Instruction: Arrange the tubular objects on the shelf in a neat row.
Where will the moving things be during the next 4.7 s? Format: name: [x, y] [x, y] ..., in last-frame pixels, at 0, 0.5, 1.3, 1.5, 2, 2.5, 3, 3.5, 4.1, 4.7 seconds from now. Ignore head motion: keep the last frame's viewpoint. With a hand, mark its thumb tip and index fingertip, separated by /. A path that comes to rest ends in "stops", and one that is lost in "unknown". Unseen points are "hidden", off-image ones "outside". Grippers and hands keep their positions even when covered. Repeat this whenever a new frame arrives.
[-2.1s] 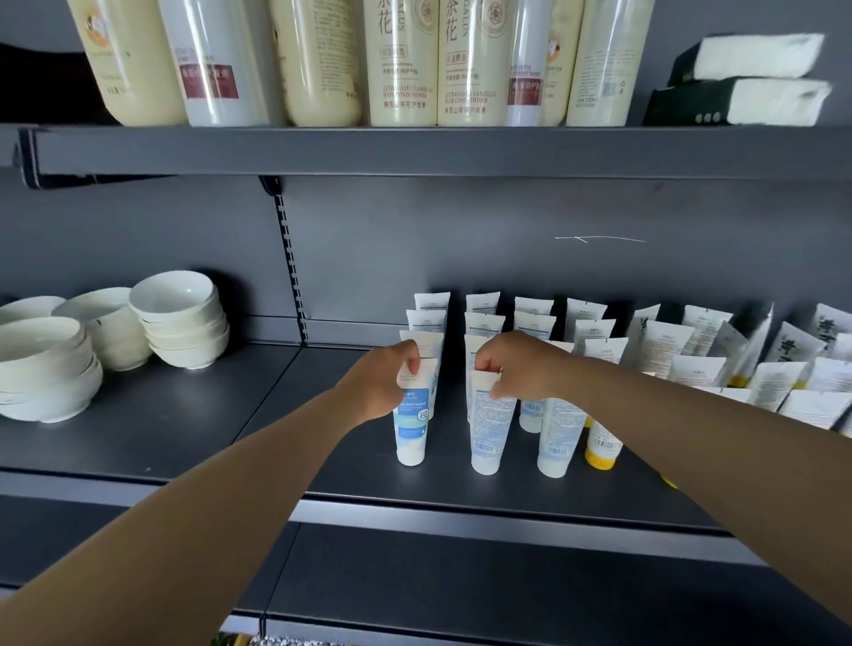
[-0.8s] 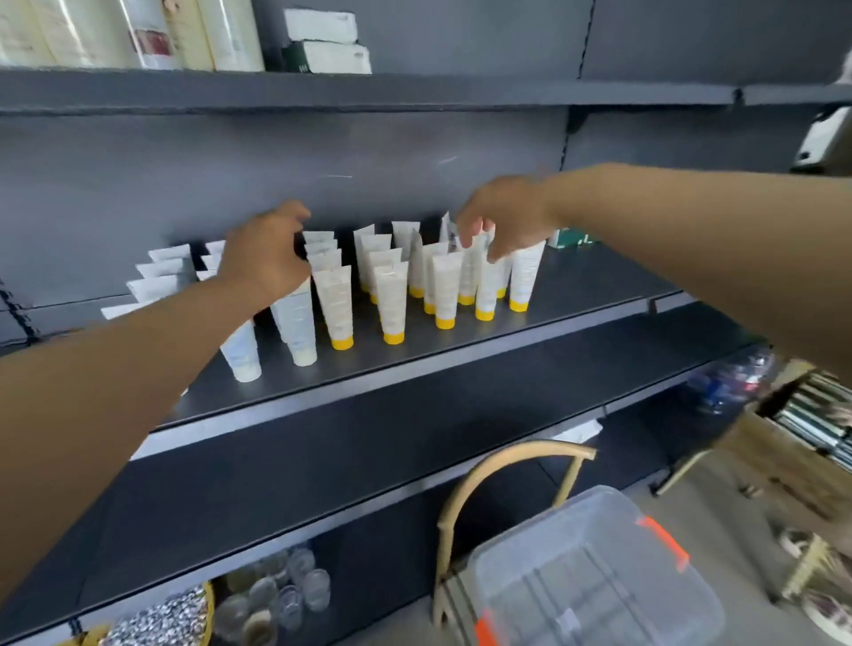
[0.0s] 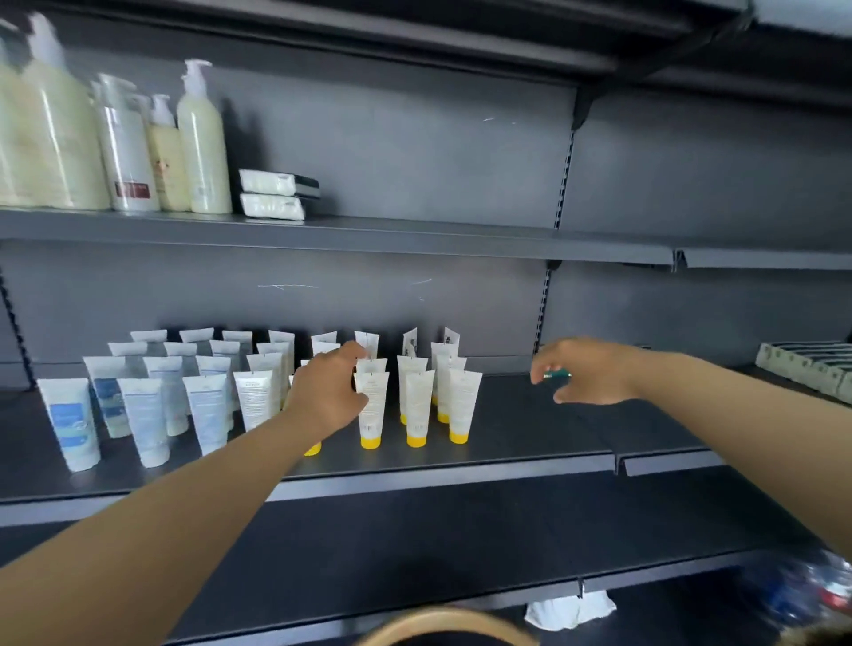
white tube with yellow cap: [451, 338] [451, 338] [451, 338] [451, 338] [448, 340] [448, 345] [460, 354] stops
white tube with yellow cap: [410, 342] [410, 342] [410, 342] [410, 342] [413, 347] [412, 350] [412, 350] [413, 348] [429, 344] [438, 340]
left hand: [358, 391]/[361, 351] [367, 360]/[364, 338] [408, 331]/[405, 335] [409, 331]/[404, 331] [411, 331]/[406, 325] [408, 339]/[404, 329] [408, 341]/[404, 331] [408, 338]/[405, 329] [424, 337]/[427, 331] [435, 337]/[436, 332]
right hand: [554, 393]/[530, 384] [521, 363]/[505, 358] [467, 330]/[471, 328] [461, 329]/[462, 321] [448, 338]/[453, 336] [454, 337]/[447, 336] [465, 336]/[456, 336] stops

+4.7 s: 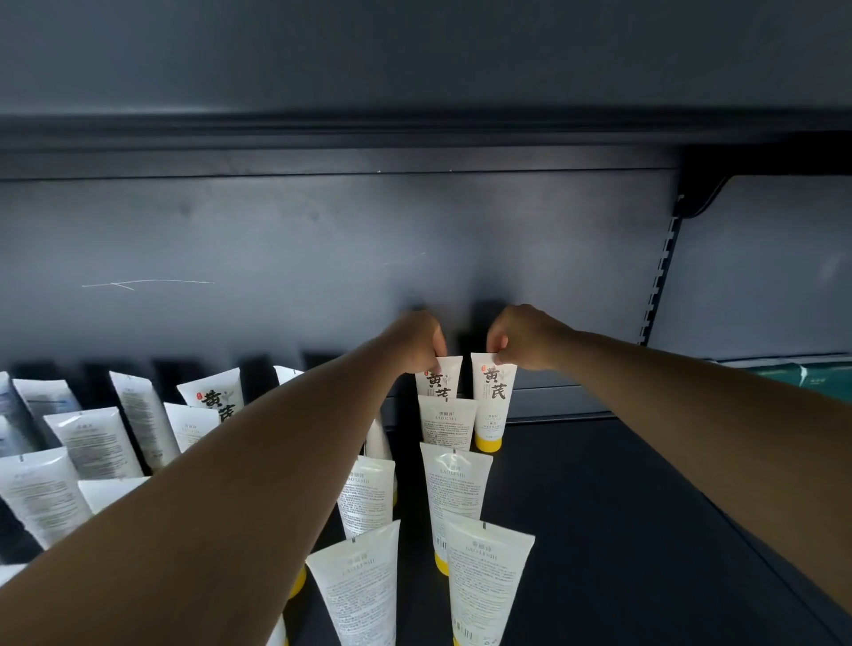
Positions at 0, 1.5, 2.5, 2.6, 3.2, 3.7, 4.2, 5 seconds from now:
white tube with yellow cap: [493, 400] hidden hidden hidden hidden [318, 402] stops
white tube with yellow cap: [438, 384] [354, 420] stops
white tube with yellow cap: [288, 374] [288, 374] [294, 405] [292, 406] [297, 405] [344, 408] stops
white tube with yellow cap: [213, 393] [213, 393] [217, 392] [217, 392] [221, 393] [222, 393] [222, 392] [281, 407]
left hand: [438, 369]/[442, 355] [227, 368]/[235, 346] [228, 380]/[237, 363] [229, 380]/[236, 363] [233, 379]/[238, 360] [233, 378]/[238, 360] [234, 377]/[237, 358] [288, 365]/[298, 356]
right hand: [497, 357]/[490, 357] [291, 361]/[296, 348] [296, 357]/[296, 354] [302, 363]/[296, 365] [309, 366]/[310, 365] [353, 359]/[358, 356] [343, 360]/[347, 357] [339, 355]/[346, 348]

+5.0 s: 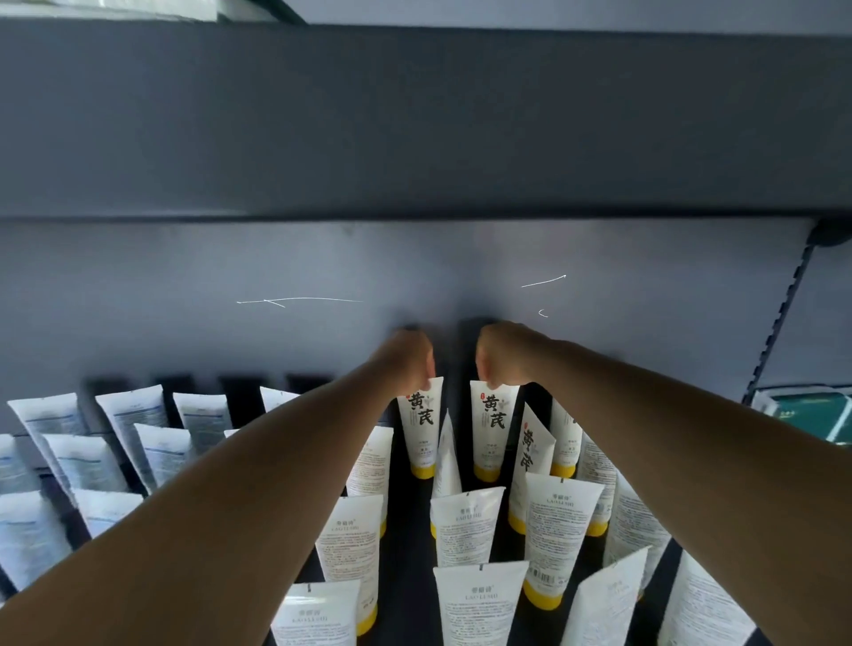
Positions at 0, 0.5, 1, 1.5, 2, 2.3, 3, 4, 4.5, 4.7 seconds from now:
white tube with yellow cap: [491, 426] [488, 429] [369, 428] [369, 428] [369, 428] [369, 428] [369, 428] [369, 428] hidden hidden
left hand: [426, 384]/[430, 375] [432, 387]/[436, 377] [382, 385]/[385, 360] [251, 389]/[260, 357] [132, 408]/[148, 379] [130, 391]/[150, 367] [187, 393]/[205, 369] [205, 399]/[218, 387] stops
right hand: [482, 375]/[481, 368] [489, 375]/[486, 370] [461, 383]/[457, 369] [397, 391]/[392, 380] [277, 406]/[285, 391] [252, 390]/[259, 379] [280, 387]/[281, 380] [294, 379]/[298, 394] [290, 388]/[302, 384] [289, 389]/[295, 383]

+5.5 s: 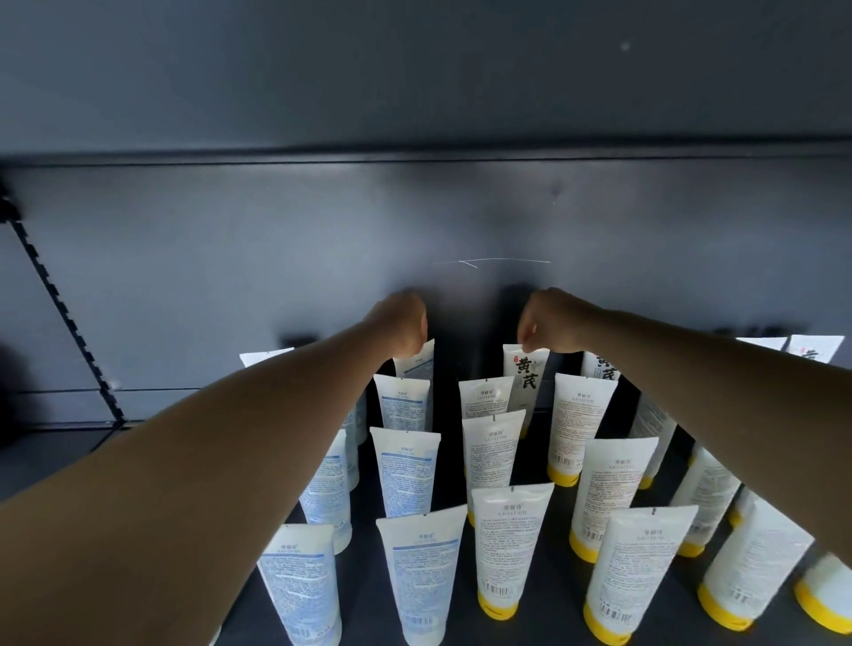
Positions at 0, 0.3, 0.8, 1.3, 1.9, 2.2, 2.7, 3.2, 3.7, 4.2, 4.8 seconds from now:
white tube with blue label: [415, 364] [418, 365] [427, 378] [447, 382] [451, 381] [452, 380] [445, 380] stops
white tube with blue label: hidden hidden hidden hidden hidden hidden [346, 364] [346, 364] [346, 364] [354, 366] [365, 367]
left hand: [409, 337]/[415, 337] [416, 330]/[434, 340] [424, 347]/[432, 340] [442, 342]/[444, 333] [449, 338]/[450, 327] [452, 339]/[452, 329] [400, 318]/[406, 305] [266, 342]/[274, 327] [274, 353]/[282, 345] stops
right hand: [523, 343]/[525, 342] [522, 346]/[524, 343] [521, 346]/[522, 342] [520, 346]/[521, 339] [522, 346]/[524, 340] [524, 344]/[525, 341] [495, 324]/[490, 319] [355, 332]/[347, 327] [332, 346]/[326, 346] [339, 345]/[334, 339] [370, 344]/[353, 345]

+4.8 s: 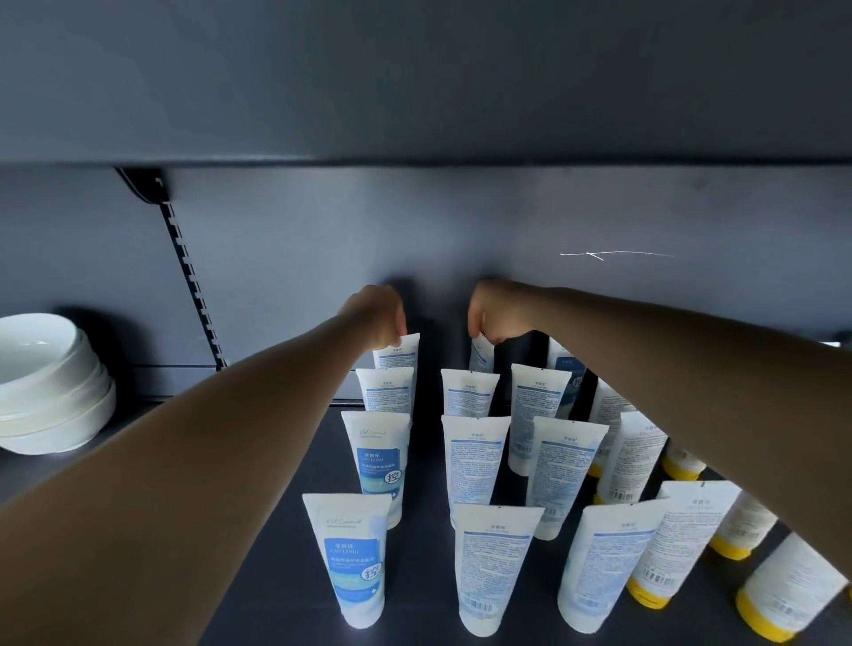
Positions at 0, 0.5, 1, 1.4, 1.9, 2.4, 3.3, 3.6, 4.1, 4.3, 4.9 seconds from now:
white tube with blue label: [482, 356] [492, 365] [505, 366] [503, 366] [503, 368] [502, 367] [505, 367] [504, 366] [488, 356] stops
white tube with blue label: [397, 354] [396, 354] [399, 356] [401, 355] [417, 369] [418, 373] [433, 367] [435, 366] [421, 354] stops
left hand: [397, 341]/[400, 333] [397, 340]/[399, 332] [396, 342]/[398, 334] [399, 339]/[400, 331] [412, 333]/[412, 330] [407, 335]/[417, 336] [430, 332]/[428, 324] [433, 333]/[430, 326] [500, 329]/[484, 283] [567, 354]/[542, 295] [805, 458]/[736, 360]
right hand: [497, 334]/[473, 334] [490, 341]/[486, 334] [508, 336]/[505, 329] [507, 339]/[504, 331] [503, 338]/[504, 328] [497, 335]/[503, 329] [499, 326]/[495, 321] [495, 326]/[501, 323] [595, 330]/[580, 296] [691, 354]/[672, 300] outside

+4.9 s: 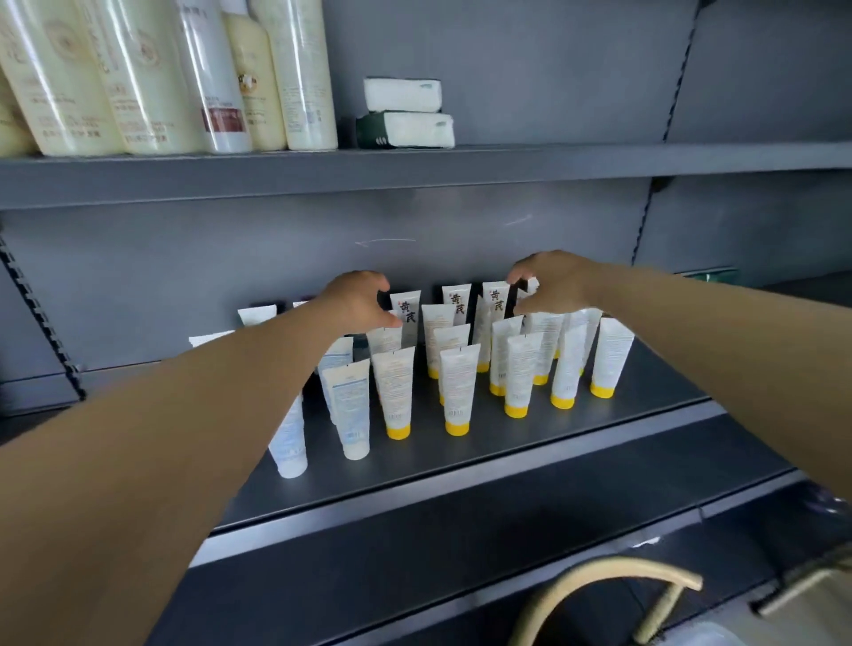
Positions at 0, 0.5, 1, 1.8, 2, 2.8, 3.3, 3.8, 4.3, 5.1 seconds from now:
white tube with yellow cap: hidden [568, 300] [568, 300] [568, 300] [568, 300] [563, 302] [569, 302] [591, 310] stops
white tube with yellow cap: hidden [527, 304] [527, 304] [527, 304] [527, 304] [526, 308] [526, 310] [524, 310] [524, 310] [543, 315]
left hand: [402, 317]/[386, 282] [521, 309]/[495, 279] [560, 300]/[534, 272] [536, 293]/[537, 276] [533, 296]/[534, 280] [527, 302]/[524, 294] [526, 299]/[519, 294] [525, 299]/[517, 292] [524, 300]/[516, 293] [542, 293]/[533, 291]
right hand: [512, 306]/[506, 276] [648, 289]/[628, 262] [692, 278]/[670, 261] [593, 283]/[574, 273] [579, 286]/[561, 277] [561, 291]/[549, 287] [574, 285]/[559, 291] [590, 283]/[584, 283] stops

